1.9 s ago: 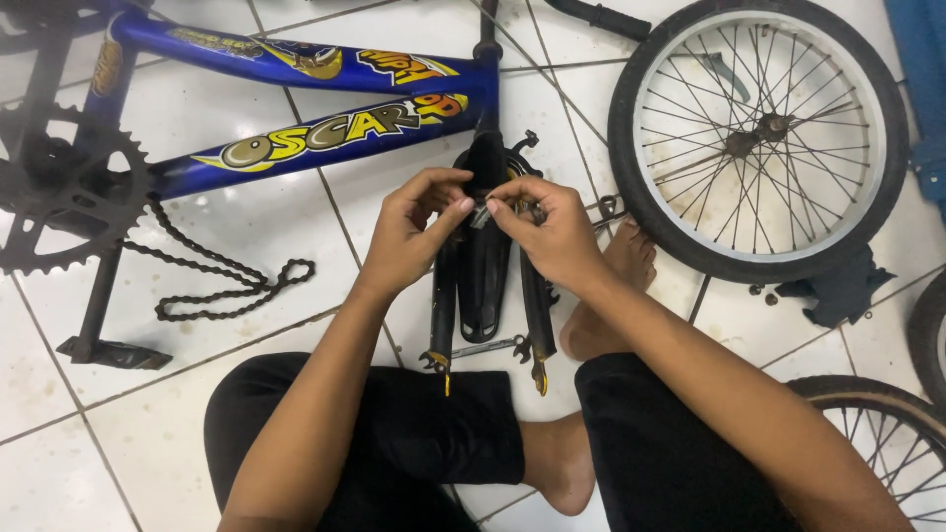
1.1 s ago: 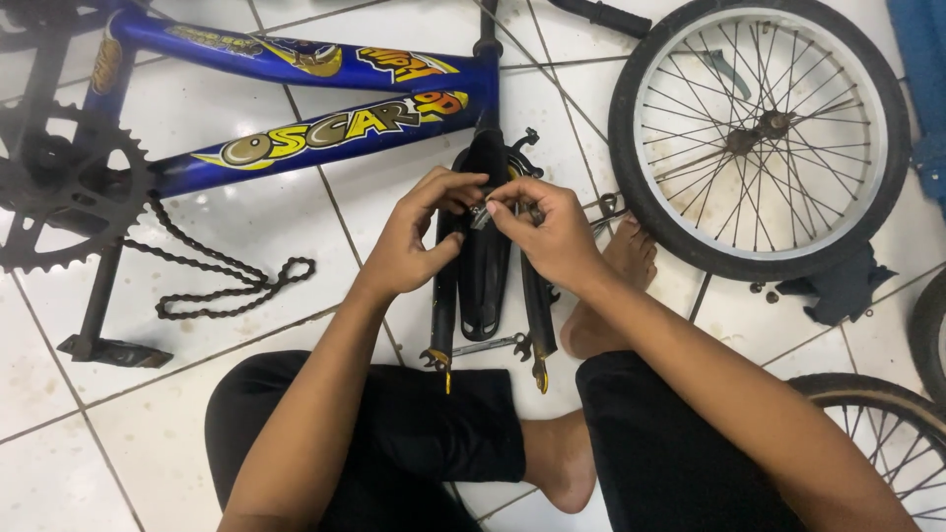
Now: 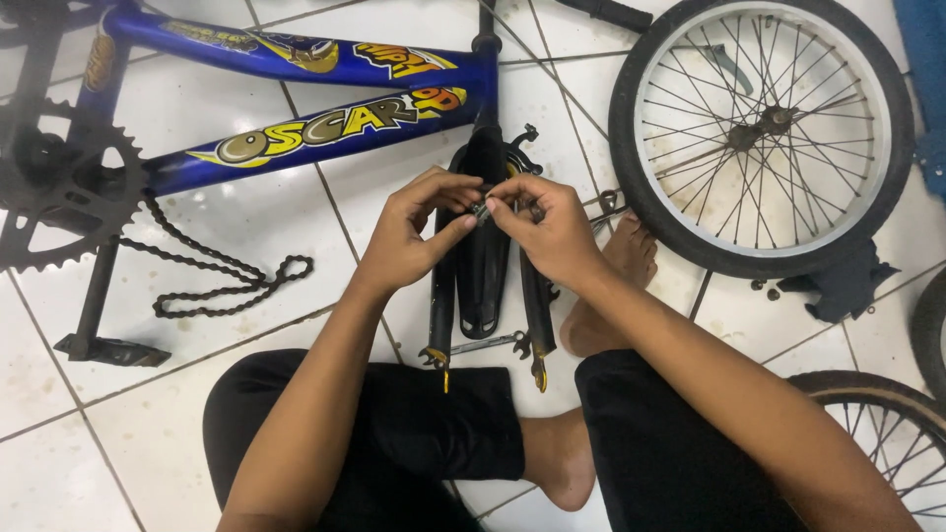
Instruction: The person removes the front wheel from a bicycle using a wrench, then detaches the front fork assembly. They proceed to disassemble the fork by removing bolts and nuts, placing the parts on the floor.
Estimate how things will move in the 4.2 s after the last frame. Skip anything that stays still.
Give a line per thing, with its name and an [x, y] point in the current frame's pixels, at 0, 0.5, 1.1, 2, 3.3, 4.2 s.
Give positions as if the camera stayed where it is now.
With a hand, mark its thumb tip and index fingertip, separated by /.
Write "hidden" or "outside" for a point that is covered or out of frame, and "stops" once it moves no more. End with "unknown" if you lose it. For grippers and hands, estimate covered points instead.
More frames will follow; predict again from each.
white-rimmed bicycle wheel: [760, 129] [760, 129] [760, 129] [760, 129] [706, 173] [694, 164]
small metal nut: [483, 204] [484, 201] [515, 265] outside [693, 328] [783, 348]
left hand: [478, 219]/[482, 182] [477, 213]/[479, 179] [521, 289]/[514, 264] outside [727, 332]/[772, 280] [687, 313]/[720, 270]
right hand: [493, 205]/[489, 200] [492, 203]/[489, 197] [524, 268]/[521, 260] outside [696, 340]/[701, 334] [782, 343]/[817, 338]

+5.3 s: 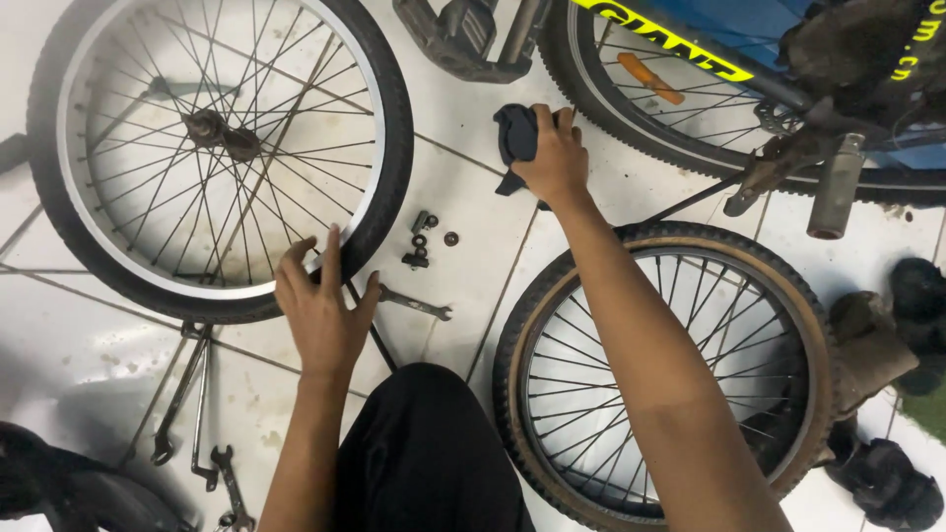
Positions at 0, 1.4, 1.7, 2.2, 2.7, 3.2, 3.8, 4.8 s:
bicycle fork with black fender: [59, 488] [59, 488] [59, 488] [74, 426] [121, 407] [116, 414] [102, 406] outside
white-rimmed bicycle wheel: [222, 136] [213, 105] stops
dark cloth rag: [523, 148] [538, 132] stops
small open-ended wrench: [412, 303] [395, 226] [401, 239] hidden hidden hidden hidden hidden
left hand: [377, 278]/[339, 229] [324, 337]/[328, 294] [275, 368]/[272, 324] [0, 451]/outside outside outside/[27, 418] outside/[46, 444] outside
right hand: [521, 165]/[535, 114] [400, 255]/[391, 242] [414, 249]/[403, 243] [195, 376]/[205, 341] [27, 358]/[51, 329] outside/[87, 375] [128, 459]/[145, 411] [52, 488]/[32, 467]

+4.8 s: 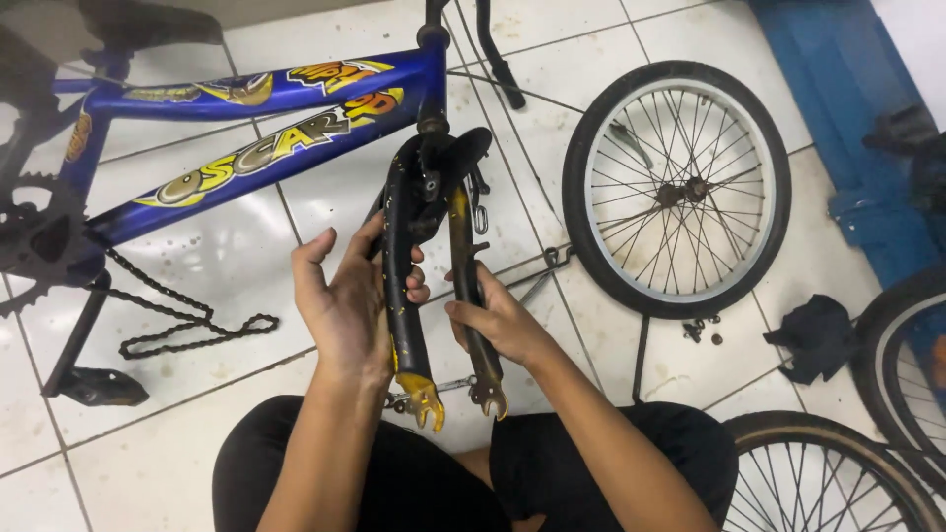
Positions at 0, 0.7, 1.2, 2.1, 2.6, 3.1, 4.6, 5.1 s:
blue bicycle frame: [236, 163] [222, 186] [242, 202] [271, 200] [289, 245] stops
bicycle fork with black fender: [433, 244] [430, 257] [429, 283] [433, 285] [451, 286] [448, 288] [449, 293] [452, 295]
small open-ended wrench: hidden hidden hidden hidden hidden hidden [461, 228] [514, 238]
left hand: [319, 230]/[389, 217] [481, 304]/[440, 232] [492, 313]/[467, 259] [467, 249]/[424, 252] [485, 276]/[414, 240] [477, 284]/[422, 238] [481, 291]/[423, 240] [483, 289]/[424, 240]
right hand: [449, 310]/[447, 288] [465, 295]/[459, 293] [483, 284]/[481, 295] [464, 310]/[472, 310] [475, 315]/[493, 289] [487, 271]/[495, 275] [462, 230]/[456, 227] [504, 247]/[506, 233]

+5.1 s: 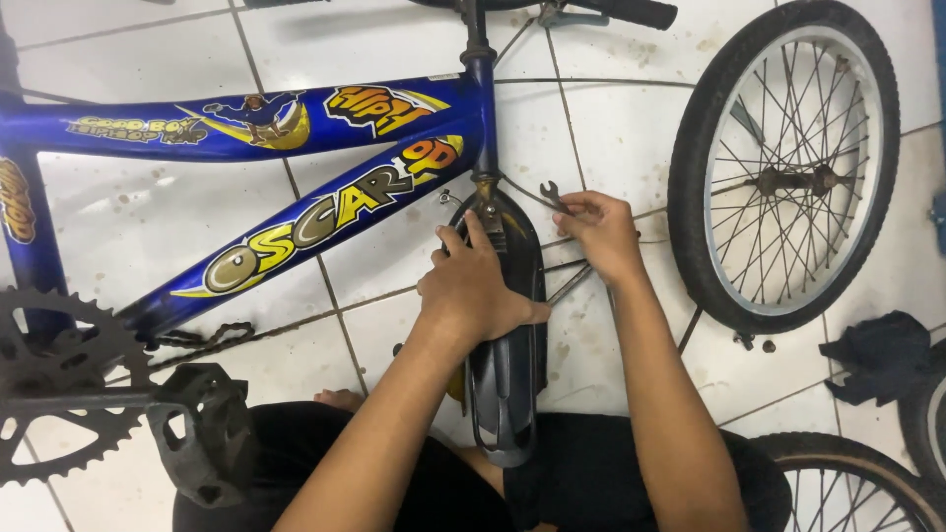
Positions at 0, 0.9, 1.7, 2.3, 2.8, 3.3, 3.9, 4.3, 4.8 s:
small open-ended wrench: [571, 210] [536, 191] [529, 188] [494, 164] [491, 156] [512, 149] [555, 179] [552, 201] [536, 206]
right hand: [556, 221]/[561, 199] [538, 181]/[556, 184] [534, 169]/[551, 170] [500, 100]/[485, 74] [485, 141]/[494, 132] [505, 169]/[525, 164] [537, 185]/[561, 161] [570, 176]/[565, 186] [551, 190]/[555, 189]

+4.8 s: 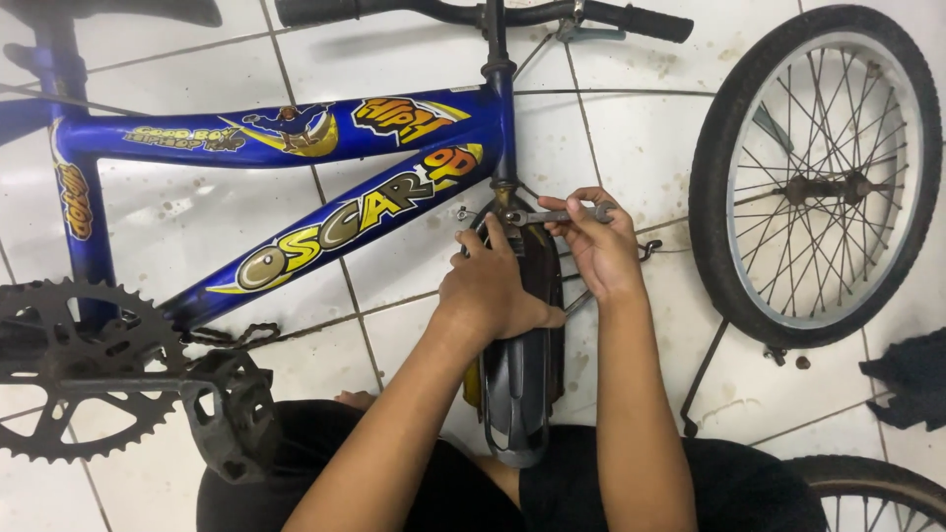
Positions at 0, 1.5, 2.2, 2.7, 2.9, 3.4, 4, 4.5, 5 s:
small open-ended wrench: [559, 216] [552, 179] [565, 216] [560, 213] [552, 198] [551, 197] [545, 186] [523, 168] [479, 178]
left hand: [561, 322]/[485, 221] [566, 327]/[490, 219] [562, 328]/[488, 214] [567, 300]/[492, 207] [554, 278]/[480, 209] stops
right hand: [573, 199]/[577, 198] [546, 160]/[569, 141] [566, 198]/[592, 204] [560, 195]/[588, 198] [549, 185]/[577, 181] [548, 179]/[574, 177] [539, 171]/[563, 162] [506, 165]/[536, 108] [462, 176]/[475, 142]

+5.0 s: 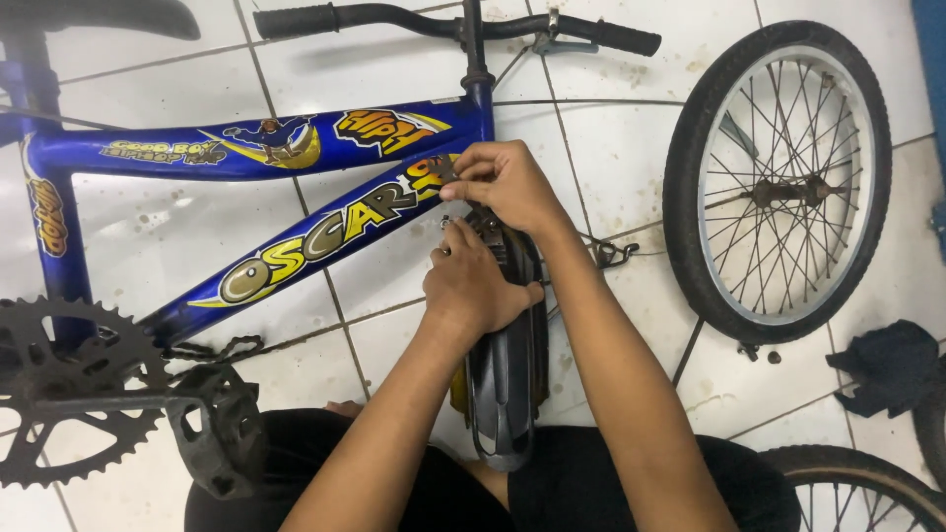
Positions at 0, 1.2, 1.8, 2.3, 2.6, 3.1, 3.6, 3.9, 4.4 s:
small open-ended wrench: [463, 189] [545, 214] [537, 214] [526, 194] [506, 180] [465, 190] [456, 207] [448, 197] [550, 201]
left hand: [538, 289]/[458, 221] [538, 289]/[467, 207] [539, 288]/[469, 201] [536, 286]/[460, 217] [538, 289]/[458, 220] [537, 289]/[458, 222] [539, 292]/[469, 242] [541, 290]/[468, 239] [537, 288]/[462, 218]
right hand: [445, 186]/[458, 153] [559, 199]/[575, 210] [546, 197]/[562, 204] [523, 174]/[541, 170] [488, 166]/[502, 137] [444, 196]/[427, 141] [436, 225]/[412, 196] [419, 201]/[404, 171] [563, 181]/[593, 193]

